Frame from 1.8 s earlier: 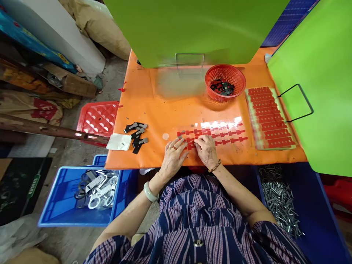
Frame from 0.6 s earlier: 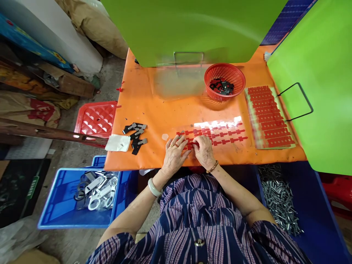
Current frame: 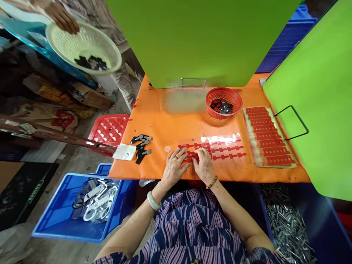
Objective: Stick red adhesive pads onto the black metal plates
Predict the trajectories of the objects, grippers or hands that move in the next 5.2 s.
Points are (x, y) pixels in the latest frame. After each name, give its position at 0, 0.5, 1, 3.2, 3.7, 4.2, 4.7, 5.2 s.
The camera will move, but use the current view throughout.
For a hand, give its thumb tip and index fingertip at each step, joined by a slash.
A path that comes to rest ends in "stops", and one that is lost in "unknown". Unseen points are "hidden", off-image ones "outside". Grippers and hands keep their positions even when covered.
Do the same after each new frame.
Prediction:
pile of black metal plates: (91, 63) (91, 63) (180, 126) (200, 117) (198, 121) (191, 125) stops
cream plastic basket: (84, 48) (84, 48) (181, 115) (105, 17) stops
left hand: (189, 163)/(188, 154) (160, 139)/(157, 136) (179, 139)/(166, 124) (181, 113)/(175, 109) (200, 115)/(197, 110) (190, 131)/(192, 124) (189, 131)/(190, 123) (189, 132)/(188, 124)
right hand: (195, 157)/(192, 153) (193, 158)/(192, 154) (197, 154)/(199, 146) (175, 123)/(176, 114) (199, 126)/(204, 119) (193, 130)/(192, 132) (195, 124)/(196, 125) (202, 120)/(198, 118)

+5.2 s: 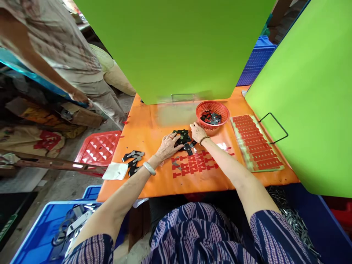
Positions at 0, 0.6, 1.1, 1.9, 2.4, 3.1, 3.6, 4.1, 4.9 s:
black metal plate: hidden (189, 150) (189, 150) (187, 149) (188, 157) (194, 197) (173, 164) (177, 161) (177, 162)
left hand: (182, 145)/(180, 136) (174, 152)/(175, 146) (180, 177)/(183, 170) (177, 178)/(180, 173) (176, 170)/(176, 167) (192, 196)/(189, 199) (175, 163)/(172, 166) (179, 161)/(178, 161) (180, 163)/(178, 162)
right hand: (193, 131)/(190, 129) (199, 140)/(196, 138) (202, 161)/(199, 160) (188, 153)/(187, 148) (189, 156)/(188, 155) (194, 184)/(192, 187) (190, 168)/(189, 170) (188, 169)/(188, 170) (189, 172)/(192, 174)

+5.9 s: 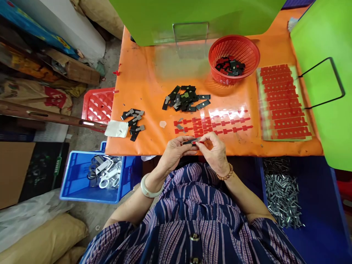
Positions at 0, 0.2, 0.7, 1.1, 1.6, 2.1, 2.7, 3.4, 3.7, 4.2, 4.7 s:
red adhesive pad: (198, 140) (198, 141) (197, 141) (196, 141) (195, 141) (195, 142) (194, 141) (191, 138) stops
left hand: (194, 145)/(193, 139) (194, 145)/(194, 140) (195, 145)/(195, 139) (195, 145)/(195, 140) (195, 146)/(194, 139) (195, 145)/(195, 139) (195, 142)/(194, 139) (191, 138)/(190, 134) (192, 140)/(190, 136) stops
right hand: (199, 142)/(201, 144) (198, 143)/(201, 145) (197, 142)/(200, 145) (197, 142)/(201, 143) (197, 142)/(200, 144) (197, 142)/(200, 143) (196, 142)/(198, 144) (196, 138)/(195, 141) (197, 138)/(197, 130) stops

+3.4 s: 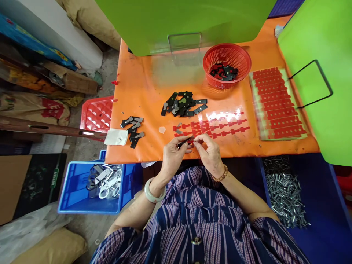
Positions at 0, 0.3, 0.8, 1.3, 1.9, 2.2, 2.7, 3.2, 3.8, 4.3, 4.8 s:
right hand: (195, 142)/(195, 145) (196, 142)/(196, 134) (197, 142)/(199, 134) (197, 142)/(198, 135) (195, 141)/(196, 134) (194, 140)/(195, 135) (194, 139)/(193, 143) (191, 145)/(191, 145) (188, 145)/(192, 144) (191, 143)/(195, 145) (197, 135)/(200, 138)

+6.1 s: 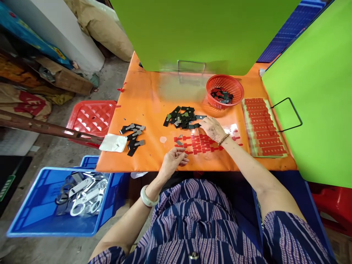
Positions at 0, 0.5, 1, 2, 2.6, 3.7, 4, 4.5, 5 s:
black metal plate: hidden (202, 129) (192, 146) (189, 143) (191, 137) (191, 139) (191, 139) (191, 139) (191, 148)
red adhesive pad: hidden hidden hidden (207, 139) (207, 139) (207, 137) (206, 138) (208, 139) (207, 149)
left hand: (188, 153)/(184, 151) (189, 150)/(186, 150) (193, 148)/(193, 149) (190, 143)/(188, 146) (191, 136)/(190, 139) (190, 138)/(187, 142) (190, 138)/(187, 142) (190, 138)/(188, 141) (190, 147)/(191, 148)

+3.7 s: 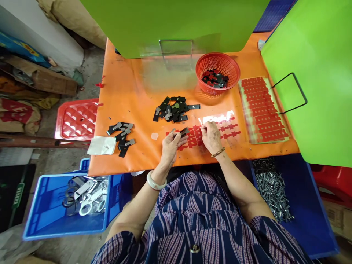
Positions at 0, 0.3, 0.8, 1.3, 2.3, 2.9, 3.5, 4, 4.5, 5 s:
black metal plate: (183, 133) (183, 133) (184, 132) (184, 142) (187, 149) (187, 148) (187, 147) stops
red adhesive pad: (201, 128) (200, 130) (202, 130) (201, 142) (196, 148) (195, 148) (196, 147) (192, 146) stops
left hand: (182, 132)/(180, 136) (182, 132)/(180, 136) (182, 131)/(181, 135) (183, 142)/(184, 143) (191, 153)/(192, 145) (191, 152)/(192, 145) (193, 149)/(192, 144) (187, 146)/(187, 142) stops
right hand: (204, 129)/(203, 131) (201, 131)/(203, 132) (201, 132)/(205, 133) (198, 141)/(202, 143) (195, 149)/(199, 149) (195, 148)/(198, 149) (194, 148)/(197, 149) (192, 149)/(193, 150) (195, 146)/(195, 147) (195, 145)/(195, 147)

